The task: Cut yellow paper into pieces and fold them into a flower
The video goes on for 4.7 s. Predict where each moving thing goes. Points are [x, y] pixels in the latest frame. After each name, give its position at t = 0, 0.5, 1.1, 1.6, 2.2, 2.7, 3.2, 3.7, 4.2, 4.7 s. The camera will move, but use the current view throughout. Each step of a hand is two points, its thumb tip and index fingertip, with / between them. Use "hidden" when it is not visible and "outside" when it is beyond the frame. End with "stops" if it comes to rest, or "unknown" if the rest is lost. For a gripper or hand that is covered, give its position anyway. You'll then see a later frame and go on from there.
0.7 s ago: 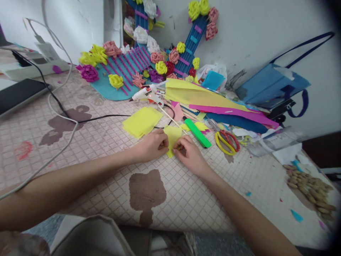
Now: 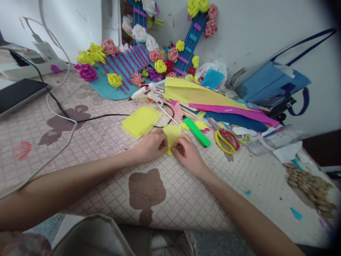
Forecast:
left hand: [164, 146]/[166, 147] [165, 147]/[167, 148] [165, 148]/[167, 148] [167, 145]/[169, 147] [167, 149]/[168, 151] [163, 143]/[167, 143] [162, 145]/[166, 142] [166, 142]/[167, 141] [169, 151]/[170, 144] [163, 139]/[164, 134]
right hand: [175, 149]/[174, 149] [173, 151]/[172, 149] [169, 151]/[173, 149] [168, 152]/[173, 149] [184, 147]/[178, 145] [179, 150]/[177, 146] [174, 150]/[175, 146] [180, 152]/[175, 150] [178, 150]/[174, 148] [179, 148]/[175, 145]

